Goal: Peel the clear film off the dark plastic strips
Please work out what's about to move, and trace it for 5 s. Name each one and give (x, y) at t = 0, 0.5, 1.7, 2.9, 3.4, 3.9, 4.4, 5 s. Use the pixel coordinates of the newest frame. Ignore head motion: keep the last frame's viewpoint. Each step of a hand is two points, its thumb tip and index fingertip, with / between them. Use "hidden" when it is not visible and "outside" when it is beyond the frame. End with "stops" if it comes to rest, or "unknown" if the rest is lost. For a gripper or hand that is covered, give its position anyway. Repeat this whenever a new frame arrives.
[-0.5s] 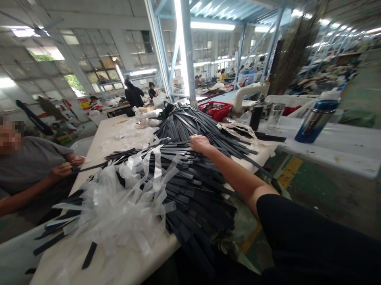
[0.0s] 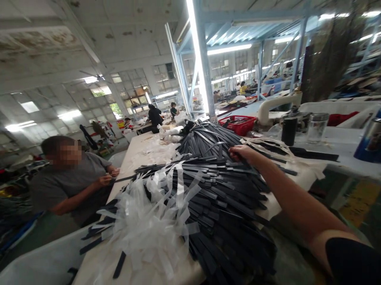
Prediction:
dark plastic strip: (225, 147) (166, 137) outside outside outside outside outside outside
right hand: (229, 146)/(227, 151) (165, 120)/(157, 124) outside outside outside outside outside outside

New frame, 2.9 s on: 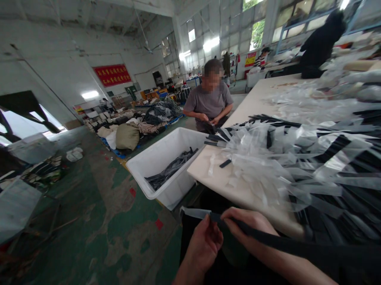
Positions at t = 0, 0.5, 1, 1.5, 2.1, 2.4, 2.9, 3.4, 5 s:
clear film sleeve: (195, 213) (199, 213) (173, 225) (190, 224) (185, 227) (189, 226) (185, 229) (189, 227) (191, 207)
dark plastic strip: (274, 241) (319, 277) (296, 233) (307, 259) (294, 252) (286, 263) (241, 233) (243, 244) (237, 228)
left hand: (205, 214)/(207, 218) (193, 211)/(193, 211) (195, 225)/(196, 226) (198, 226)/(198, 226) (192, 228)/(193, 227) (197, 230)/(199, 229) (197, 229)/(197, 230) (197, 231)/(198, 230) (194, 195)/(194, 191)
right hand: (230, 221)/(224, 224) (237, 221)/(229, 222) (245, 224)/(239, 227) (249, 236)/(241, 239) (255, 242)/(247, 248) (233, 240)/(227, 248) (220, 231)/(217, 237) (216, 234)/(213, 241) (244, 209)/(236, 211)

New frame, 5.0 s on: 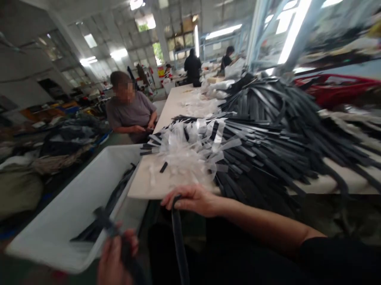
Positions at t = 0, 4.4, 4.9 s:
dark plastic strip: hidden (288, 209) (246, 203)
right hand: (172, 212)/(168, 217) (242, 238)/(234, 229) (259, 216)/(254, 231)

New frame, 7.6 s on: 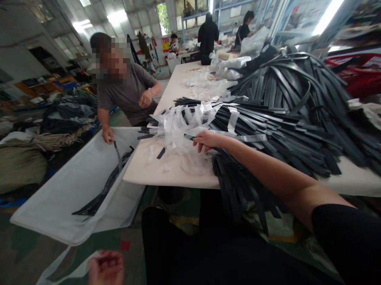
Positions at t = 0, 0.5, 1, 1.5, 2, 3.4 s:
dark plastic strip: (192, 138) (190, 189) (164, 217) (154, 223) (162, 224) (156, 220)
clear film sleeve: hidden (134, 219) (140, 218) (133, 223) (136, 230) (144, 224)
right hand: (190, 142)/(194, 148) (194, 189)/(205, 200) (172, 223)/(181, 228) (162, 224)/(158, 223) (167, 224)/(156, 211) (169, 220)/(158, 212)

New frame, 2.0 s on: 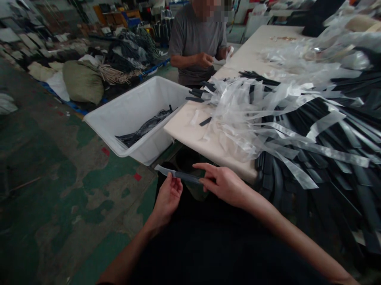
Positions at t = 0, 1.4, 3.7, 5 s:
dark plastic strip: (188, 178) (184, 172) (190, 161) (167, 211)
clear film sleeve: (164, 170) (175, 170) (192, 176) (159, 212)
left hand: (173, 175)/(175, 175) (186, 174)/(187, 174) (191, 148)/(193, 142) (112, 179)/(118, 183)
right hand: (196, 180)/(188, 166) (198, 179)/(189, 168) (186, 139)/(176, 141) (221, 135)/(217, 140)

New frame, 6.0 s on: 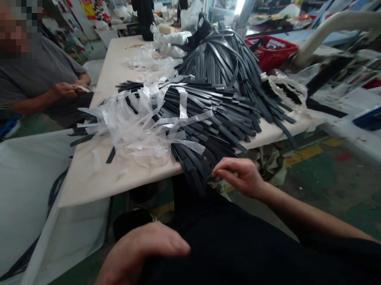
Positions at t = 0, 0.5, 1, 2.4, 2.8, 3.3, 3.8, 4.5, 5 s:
dark plastic strip: (211, 177) (202, 188) (171, 205) (230, 123) (203, 149) (214, 155) (235, 166) (125, 249) (145, 274)
clear film sleeve: (190, 146) (190, 146) (190, 146) (190, 146) (183, 149) (194, 152) (215, 159) (192, 179) (166, 210)
left hand: (130, 256)/(153, 224) (196, 189)/(195, 185) (185, 216)/(183, 223) (160, 161)/(147, 147) (161, 164)/(148, 151) (157, 148)/(148, 138) (145, 158)/(135, 148) (126, 235)/(148, 235) (94, 270)/(103, 280)
right hand: (216, 171)/(213, 174) (207, 187)/(205, 189) (171, 211)/(167, 205) (228, 137)/(212, 143) (195, 152)/(192, 158) unknown

